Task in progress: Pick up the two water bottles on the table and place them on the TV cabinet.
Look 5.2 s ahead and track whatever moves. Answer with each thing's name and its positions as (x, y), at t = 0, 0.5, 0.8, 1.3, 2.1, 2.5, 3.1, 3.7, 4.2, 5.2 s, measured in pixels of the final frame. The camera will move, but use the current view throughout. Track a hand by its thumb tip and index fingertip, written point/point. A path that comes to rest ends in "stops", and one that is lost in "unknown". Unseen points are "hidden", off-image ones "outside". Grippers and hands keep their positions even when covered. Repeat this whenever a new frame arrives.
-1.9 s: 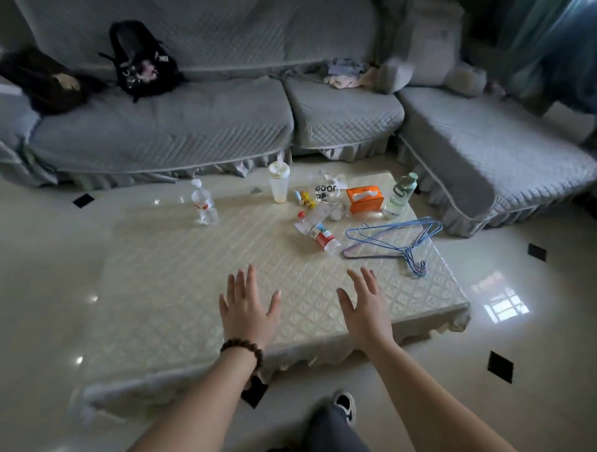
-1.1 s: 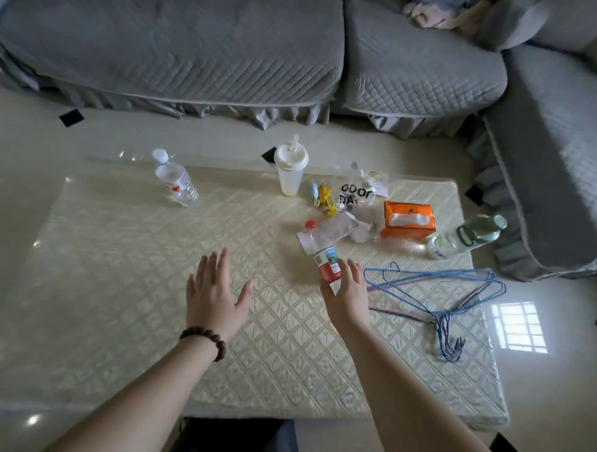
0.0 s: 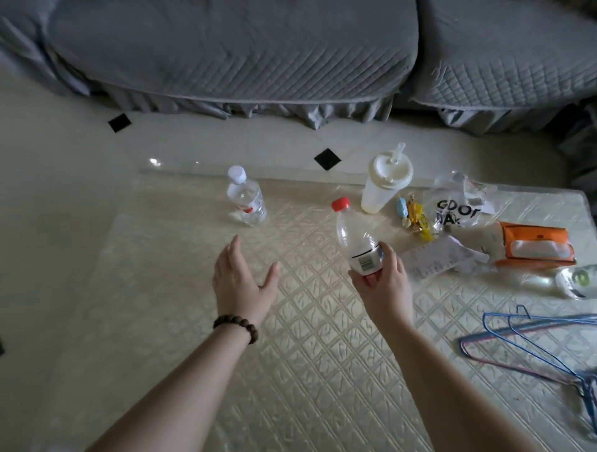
clear bottle with red cap: (359, 242) (323, 219) (321, 212) (359, 175) outside hidden hidden hidden hidden hidden
clear bottle with white cap: (246, 198) (248, 192) (246, 196) (247, 180) outside hidden hidden hidden hidden hidden
left hand: (277, 263)/(236, 238) (265, 193)/(221, 174) (258, 195)/(230, 182) (266, 182)/(228, 148) unknown
right hand: (351, 271)/(380, 241) (309, 246)/(338, 219) (307, 240)/(336, 213) (333, 223)/(384, 181) outside unknown

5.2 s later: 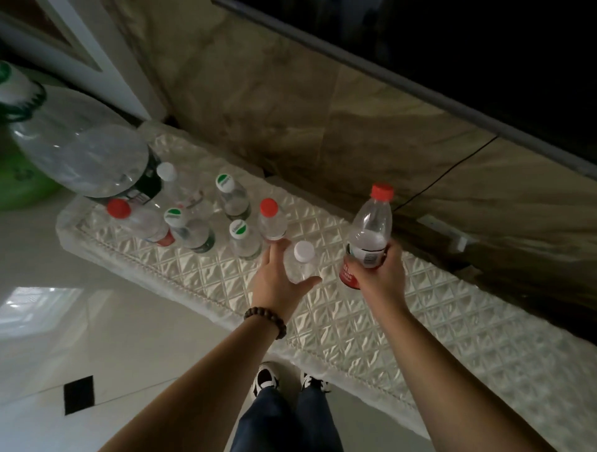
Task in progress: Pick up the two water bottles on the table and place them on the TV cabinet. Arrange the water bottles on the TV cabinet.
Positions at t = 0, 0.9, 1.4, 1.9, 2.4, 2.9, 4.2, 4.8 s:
clear bottle with red cap: (368, 238) (344, 243) stops
clear bottle with red cap: (145, 224) (145, 224) (145, 224) (145, 224) (145, 224) (143, 222) (139, 197) (139, 197)
clear bottle with white cap: (182, 190) (182, 190) (182, 190) (182, 190) (182, 190) (173, 184) (149, 165) (149, 165)
clear bottle with green-and-white cap: (191, 231) (191, 231) (191, 231) (191, 231) (191, 231) (191, 231) (187, 227) (119, 216)
clear bottle with green-and-white cap: (233, 198) (233, 198) (233, 198) (233, 198) (233, 198) (233, 198) (227, 197) (195, 181)
left hand: (322, 278)/(293, 243) (329, 277)/(300, 238) (300, 281)/(264, 240) (160, 287)/(92, 250) (91, 229)/(37, 208) (136, 210)/(121, 203) (191, 217)/(173, 208) (116, 206)/(96, 198)
right hand: (346, 257)/(374, 236) (328, 255)/(358, 229) (361, 258)/(381, 217) (260, 252)/(272, 208) (128, 175)/(144, 139) (159, 177)/(163, 163) (211, 197)/(204, 165) (180, 171)/(183, 155)

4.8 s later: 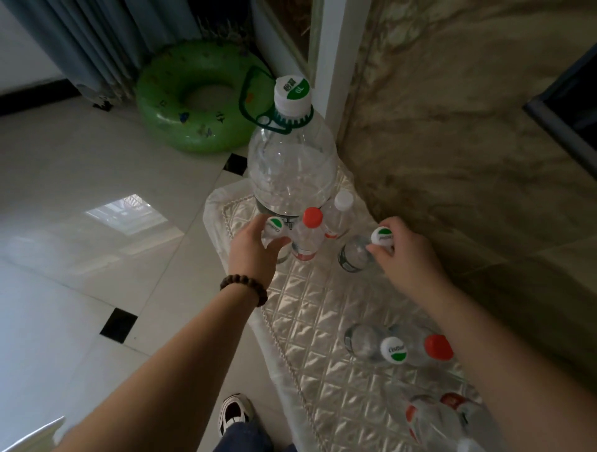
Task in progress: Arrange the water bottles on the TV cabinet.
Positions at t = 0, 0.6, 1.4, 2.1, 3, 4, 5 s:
clear bottle with green-and-white cap: (373, 344) (373, 344) (373, 344) (373, 344) (385, 350) (286, 283) (285, 277)
clear bottle with red cap: (422, 345) (422, 345) (422, 345) (422, 345) (425, 353) (326, 269) (326, 267)
left hand: (288, 237)/(275, 218) (286, 236)/(274, 216) (285, 237)/(275, 222) (291, 236)/(279, 217) (414, 381)/(386, 309) (304, 294)/(279, 270) (303, 287)/(282, 262)
right hand: (367, 243)/(377, 227) (340, 208)/(338, 185) (301, 228)/(297, 208) (332, 231)/(332, 197) (426, 359)/(440, 301) (329, 267)/(335, 238) (358, 248)/(361, 224)

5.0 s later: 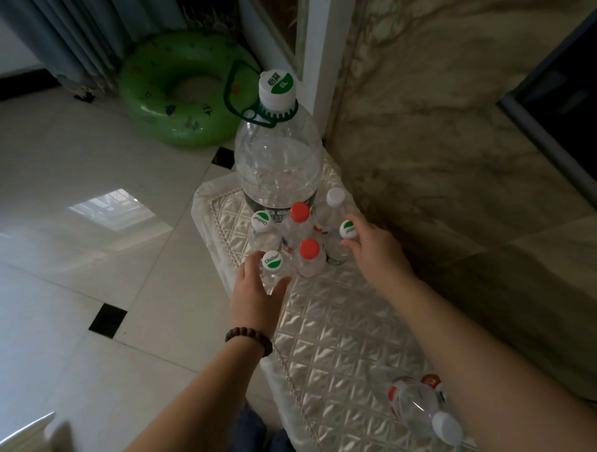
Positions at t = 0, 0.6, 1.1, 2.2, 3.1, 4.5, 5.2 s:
clear bottle with red cap: (440, 391) (440, 391) (440, 391) (440, 391) (442, 383) (328, 289) (327, 291)
clear bottle with white cap: (415, 405) (415, 405) (415, 405) (415, 405) (362, 380) (297, 311) (298, 310)
left hand: (290, 277)/(269, 253) (296, 271)/(259, 245) (277, 227)/(261, 206) outside/(447, 372) (396, 411)/(373, 359) (316, 324)/(282, 291) (312, 332)/(250, 267)
right hand: (342, 239)/(345, 216) (338, 241)/(346, 205) (331, 200)/(326, 189) (542, 448)/(548, 399) (473, 409)/(479, 378) (326, 298)/(328, 268) (340, 308)/(378, 242)

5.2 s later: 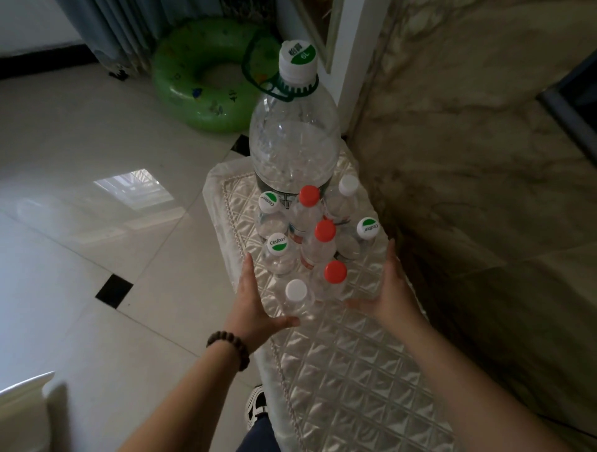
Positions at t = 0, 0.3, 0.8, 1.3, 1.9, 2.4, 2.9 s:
left hand: (307, 321)/(251, 247) (305, 321)/(261, 244) (288, 324)/(251, 257) (295, 312)/(278, 280) (275, 267)/(261, 235) (294, 256)/(278, 228) (281, 204)/(271, 187)
right hand: (339, 301)/(388, 238) (325, 290)/(370, 223) (333, 308)/(345, 266) (312, 301)/(324, 266) (336, 242)/(332, 217) (309, 240)/(305, 216) (338, 188)/(335, 172)

